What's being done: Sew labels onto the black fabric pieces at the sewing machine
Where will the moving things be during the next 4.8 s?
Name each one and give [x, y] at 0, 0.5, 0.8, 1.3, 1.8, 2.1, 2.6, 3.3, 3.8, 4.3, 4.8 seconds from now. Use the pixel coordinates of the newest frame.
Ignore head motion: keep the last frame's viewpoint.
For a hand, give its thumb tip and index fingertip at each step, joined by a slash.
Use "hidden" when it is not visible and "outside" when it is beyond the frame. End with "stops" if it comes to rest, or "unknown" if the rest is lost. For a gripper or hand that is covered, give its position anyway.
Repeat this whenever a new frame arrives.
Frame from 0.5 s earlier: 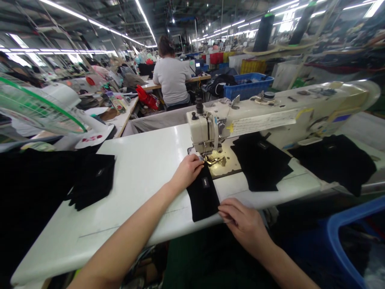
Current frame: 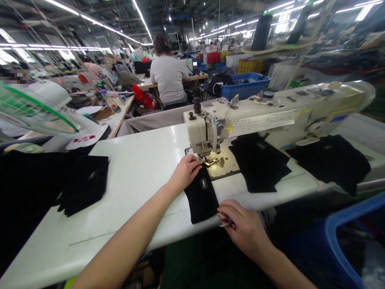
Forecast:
small metal thread snips: [227, 223] [225, 224] [226, 226] [225, 224] [214, 194] [211, 184] [212, 184] [287, 154] [273, 188] [267, 185] [235, 215]
black fabric piece with label: [201, 193] [201, 193] [201, 192] [199, 183] [195, 167] [192, 160] [187, 150] [183, 148] [147, 161] [148, 165] [148, 165]
black fabric piece with label: [260, 161] [260, 161] [260, 161] [260, 161] [260, 161] [260, 161] [260, 161] [256, 159] [243, 191] [220, 207] [201, 199]
left hand: [201, 166]/[204, 165] [200, 165]/[204, 164] [199, 170]/[204, 167] [212, 223]/[219, 212] [209, 199]/[213, 191] [206, 187]/[209, 182] [202, 171]/[204, 167] [201, 168]/[203, 162] [178, 174]/[180, 169] [209, 207]/[208, 198] [197, 166]/[199, 166]
right hand: [226, 216]/[217, 215] [224, 214]/[217, 214] [226, 218]/[217, 214] [225, 218]/[216, 209] [217, 194]/[210, 189] [213, 183]/[207, 179] [214, 183]/[209, 178] [278, 148]/[277, 148] [248, 182]/[243, 178] [241, 188]/[239, 187] [222, 211]/[219, 207]

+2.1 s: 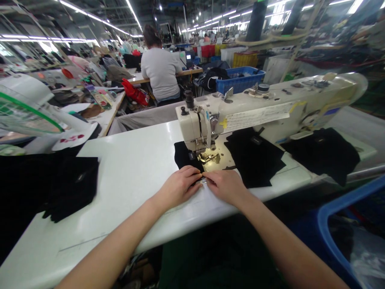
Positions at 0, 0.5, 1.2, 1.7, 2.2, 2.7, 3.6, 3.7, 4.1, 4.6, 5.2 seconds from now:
small metal thread snips: [206, 181] [208, 181] [281, 148] [267, 184] [262, 181] [231, 212] [221, 221] [221, 214] [221, 221] [219, 219] [220, 224]
black fabric piece with label: [187, 157] [181, 148] [177, 145] [139, 161] [140, 164] stops
black fabric piece with label: [254, 155] [254, 155] [252, 154] [238, 188] [215, 205] [197, 197] [196, 194] [196, 190] [197, 192] [196, 191] [194, 183]
left hand: [202, 185]/[205, 179] [197, 168]/[199, 164] [196, 165]/[198, 159] [172, 173]/[174, 168] [204, 205]/[203, 197] [192, 164]/[195, 163] [195, 164]/[196, 164] [193, 164]/[194, 163] [197, 166]/[197, 163] [196, 166]/[197, 163] [201, 190]/[206, 188]
right hand: [208, 180]/[203, 176] [209, 180]/[204, 175] [272, 143]/[271, 143] [243, 178]/[238, 175] [236, 185]/[234, 184] [218, 208]/[215, 205] [224, 213]/[211, 210] [224, 211]/[211, 208] [221, 212]/[212, 212] [220, 212]/[211, 211] [223, 217]/[210, 207]

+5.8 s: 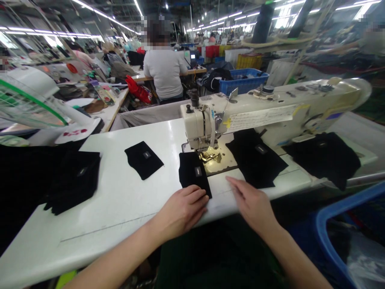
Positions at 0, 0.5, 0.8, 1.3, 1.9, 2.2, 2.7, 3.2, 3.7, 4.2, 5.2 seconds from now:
small metal thread snips: [257, 183] [282, 156] [301, 151] [322, 156] [280, 172] [249, 180] [243, 192] hidden hidden hidden hidden
black fabric piece with label: [194, 173] [190, 161] [188, 154] [183, 145] [180, 144] [167, 147] [149, 157] stops
black fabric piece with label: [257, 159] [256, 159] [265, 151] [282, 156] [252, 196] [219, 192] [195, 204] [195, 195] [196, 190] [195, 189] [194, 178]
left hand: [206, 209]/[212, 200] [202, 189]/[207, 183] [200, 179]/[205, 174] [197, 166]/[201, 163] [196, 165]/[200, 159] [179, 166]/[182, 160] [192, 182]/[193, 180] [196, 163]/[197, 163] [198, 163]/[200, 161] [198, 162]/[200, 161] [205, 216]/[211, 207]
right hand: [237, 188]/[227, 179] [273, 153]/[274, 154] [285, 142]/[283, 142] [299, 142]/[300, 140] [252, 168]/[251, 166] [231, 178]/[231, 182] [225, 192]/[223, 195] [213, 214]/[209, 206] [216, 208]/[209, 207] [216, 207]/[209, 206] [224, 213]/[208, 202]

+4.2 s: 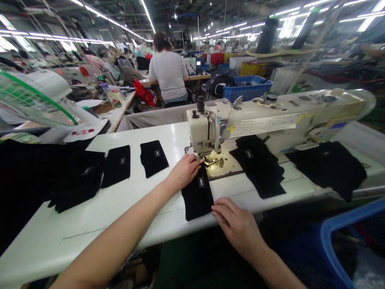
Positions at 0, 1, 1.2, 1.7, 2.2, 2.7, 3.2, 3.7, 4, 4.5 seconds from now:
small metal thread snips: hidden hidden hidden hidden [248, 169] [276, 163] [270, 162] [282, 162] [287, 163] [297, 164]
black fabric piece with label: [198, 192] [196, 181] [196, 177] [193, 165] [191, 157] [187, 150] [182, 148] [184, 149] [180, 149] [156, 150]
black fabric piece with label: [258, 165] [258, 165] [258, 165] [258, 165] [258, 165] [255, 165] [251, 166] [253, 172] [256, 172] [265, 173]
left hand: [200, 166]/[203, 165] [206, 221]/[212, 212] [207, 213]/[211, 205] [206, 196]/[210, 191] [202, 184]/[207, 179] [200, 172]/[204, 169] [200, 168]/[202, 164] [199, 169]/[201, 165] [193, 166]/[196, 160] [184, 169]/[187, 171]
right hand: [218, 212]/[210, 211] [225, 218]/[210, 206] [223, 211]/[209, 201] [216, 193]/[208, 188] [244, 167]/[240, 160] [269, 161]/[272, 157] [261, 159]/[266, 160] [269, 155]/[275, 160] unknown

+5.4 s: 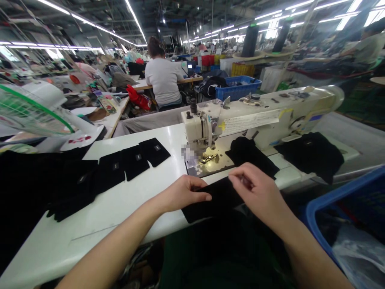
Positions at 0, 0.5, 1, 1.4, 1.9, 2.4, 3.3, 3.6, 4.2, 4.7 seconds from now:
small metal thread snips: [245, 181] [234, 207] [226, 207] [221, 207] [218, 207] [221, 216] [212, 193] [208, 184] [208, 182] [213, 191]
black fabric piece with label: [213, 199] [199, 193] [198, 186] [197, 184] [197, 183] [197, 180] [194, 165] [192, 159] [189, 151] [184, 146]
left hand: [212, 198]/[212, 198] [195, 163]/[198, 166] [197, 163]/[199, 163] [196, 161]/[199, 161] [196, 161]/[199, 161] [202, 183]/[207, 182] [204, 195]/[212, 192] [203, 187]/[210, 184] [200, 174]/[205, 173] [196, 165]/[201, 164]
right hand: [233, 178]/[231, 182] [221, 206]/[219, 206] [219, 204]/[211, 203] [218, 203]/[210, 204] [219, 203]/[210, 203] [225, 211]/[210, 201] [215, 192]/[206, 187] [212, 184]/[204, 180] [211, 181]/[204, 175] [214, 191]/[206, 183]

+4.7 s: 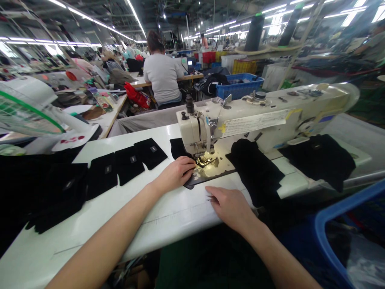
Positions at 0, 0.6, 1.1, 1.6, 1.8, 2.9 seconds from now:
black fabric piece with label: [179, 151] [177, 150] [172, 173] [172, 179] [170, 181] [153, 165]
left hand: [194, 170]/[199, 169] [193, 169]/[197, 165] [178, 199]/[187, 191] [178, 202]/[183, 200] [172, 205]/[174, 206] [151, 185]/[153, 186]
right hand: [214, 199]/[205, 189] [216, 199]/[205, 190] [217, 193]/[210, 187] [172, 160]/[170, 156] [169, 155]/[170, 154] [149, 152]/[154, 148]

